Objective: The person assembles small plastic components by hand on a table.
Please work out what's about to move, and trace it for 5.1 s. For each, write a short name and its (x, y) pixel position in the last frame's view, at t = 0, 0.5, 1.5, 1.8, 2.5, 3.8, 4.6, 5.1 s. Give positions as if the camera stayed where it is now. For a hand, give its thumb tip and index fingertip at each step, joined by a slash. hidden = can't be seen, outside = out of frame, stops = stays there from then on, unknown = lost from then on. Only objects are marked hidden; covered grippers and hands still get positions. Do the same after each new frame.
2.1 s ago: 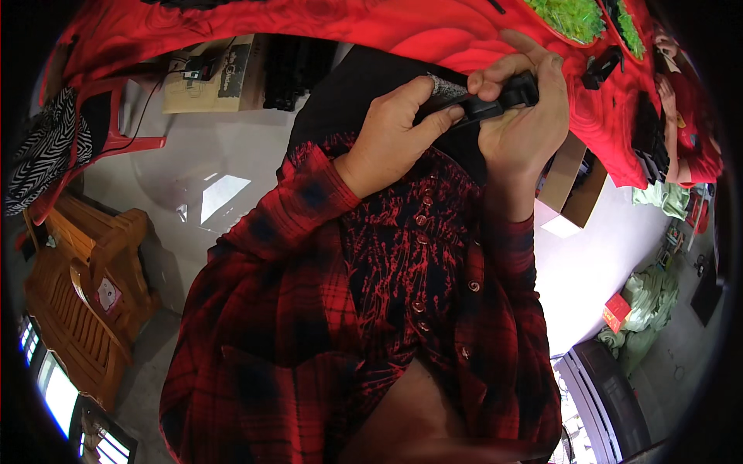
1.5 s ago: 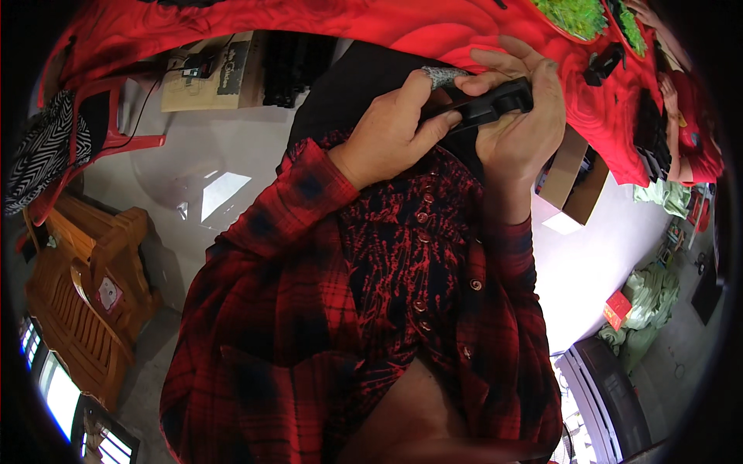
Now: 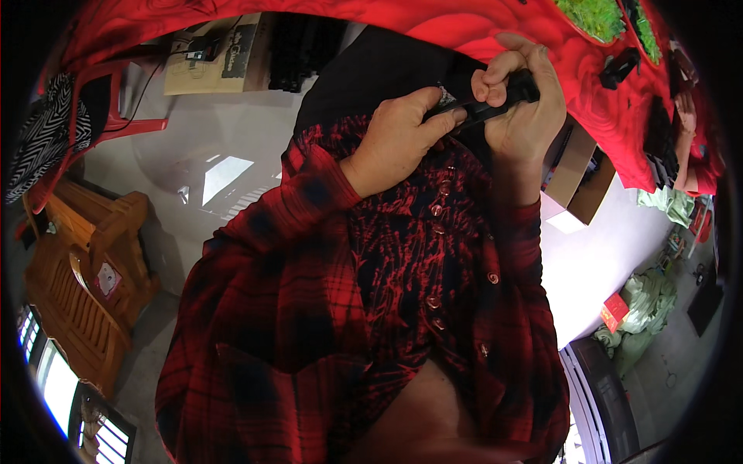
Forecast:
long black plastic bar with hooked ends: (476, 110) (479, 112) outside outside outside outside stops
small translucent green vial: hidden hidden hidden hidden hidden outside outside (488, 3)
left hand: (458, 117)/(446, 117) (460, 120)/(451, 113) outside outside outside stops
right hand: (551, 56)/(503, 38) (557, 68)/(516, 46) (557, 18)/(544, 10) (573, 9)/(581, 3) outside outside (491, 8)/outside (493, 12)/outside

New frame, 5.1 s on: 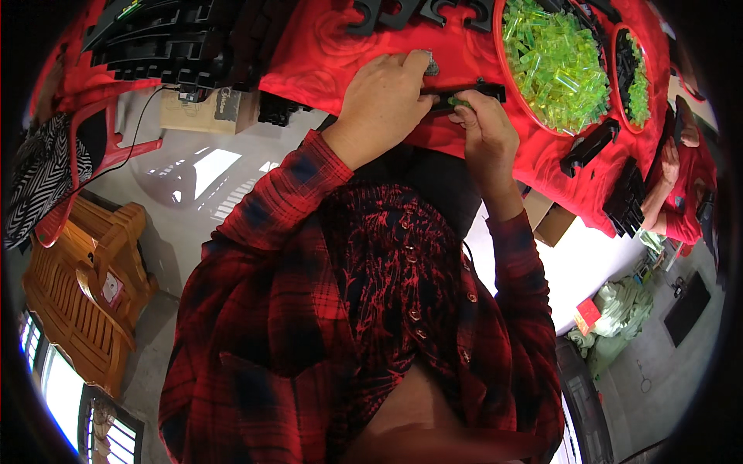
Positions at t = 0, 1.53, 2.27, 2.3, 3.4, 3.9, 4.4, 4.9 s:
long black plastic bar with hooked ends: (441, 101) (442, 102) (417, 102) (415, 103) (438, 87) (439, 110) (447, 116) (442, 112)
small translucent green vial: (459, 102) (456, 100) (473, 94) (471, 92) (484, 95) (511, 106) (467, 111) (455, 118)
left hand: (428, 95)/(424, 69) (429, 93)/(424, 68) (391, 93)/(391, 77) (384, 94)/(383, 78) (418, 117)/(447, 111) (433, 125)/(453, 119) (418, 119)/(433, 79) (402, 112)/(400, 84)
right hand: (462, 110)/(459, 95) (456, 105)/(459, 92) (481, 103)/(485, 91) (478, 101)/(483, 90) (501, 97)/(495, 88) (529, 112)/(522, 102) (472, 118)/(478, 108) (456, 123)/(463, 113)

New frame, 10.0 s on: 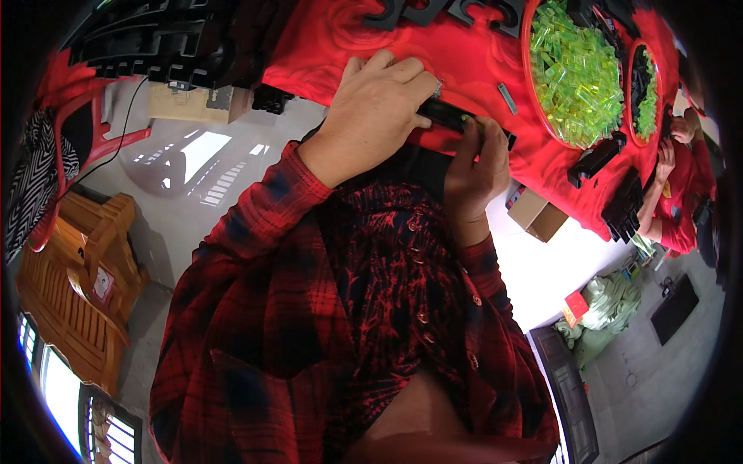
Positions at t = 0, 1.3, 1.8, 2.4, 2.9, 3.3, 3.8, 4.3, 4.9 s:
long black plastic bar with hooked ends: (450, 116) (414, 134) (452, 135) (459, 111) (465, 120) (461, 114) (459, 116) (466, 119) (436, 125)
small translucent green vial: (467, 118) (473, 129) (485, 133) (514, 127) (483, 130) (469, 122) (466, 123) (478, 126) hidden
left hand: (423, 121)/(426, 93) (402, 163)/(392, 144) (448, 209)/(466, 156) (450, 137)/(468, 120) (427, 110)/(446, 76) (426, 110)/(434, 83) (427, 113)/(434, 88) (431, 111)/(444, 86) (413, 135)/(417, 108)
right hand: (467, 123)/(475, 118) (491, 139)/(484, 122) (500, 140)/(495, 125) (527, 133)/(519, 121) (486, 136)/(491, 131) (468, 127)/(476, 121) (461, 127)/(472, 122) (475, 132)/(484, 130) (574, 96)/(586, 91)

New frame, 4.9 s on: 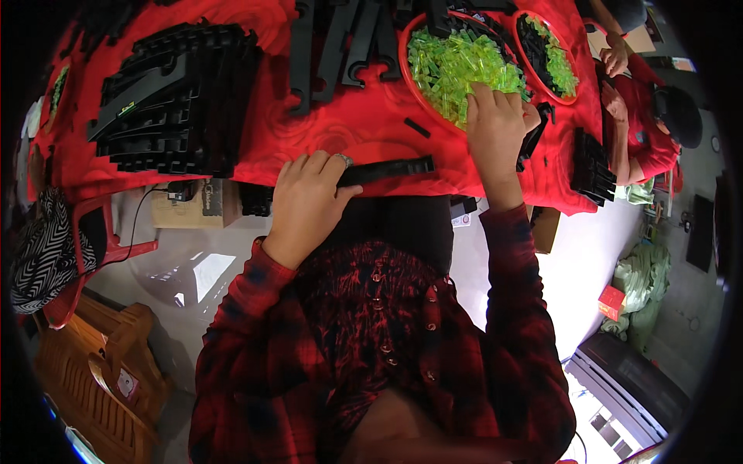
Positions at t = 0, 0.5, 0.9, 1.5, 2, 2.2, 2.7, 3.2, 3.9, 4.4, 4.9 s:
long black plastic bar with hooked ends: (366, 173) (368, 179) (379, 189) (399, 235) (396, 224) (390, 222) stops
left hand: (352, 188)/(346, 165) (357, 195)/(342, 177) (371, 209)/(354, 192) (374, 237)/(390, 250) (376, 236)/(385, 240) (379, 242)/(378, 225) (383, 243)/(381, 234) (375, 238)/(370, 220) (375, 237)/(364, 229) (375, 236)/(363, 220) (373, 238)/(365, 219)
right hand: (473, 98)/(478, 87) (478, 117)/(481, 99) (444, 159)/(443, 146) (459, 200)/(465, 176) (400, 240)/(423, 215) (387, 238)/(411, 207) (383, 235)/(408, 206) stops

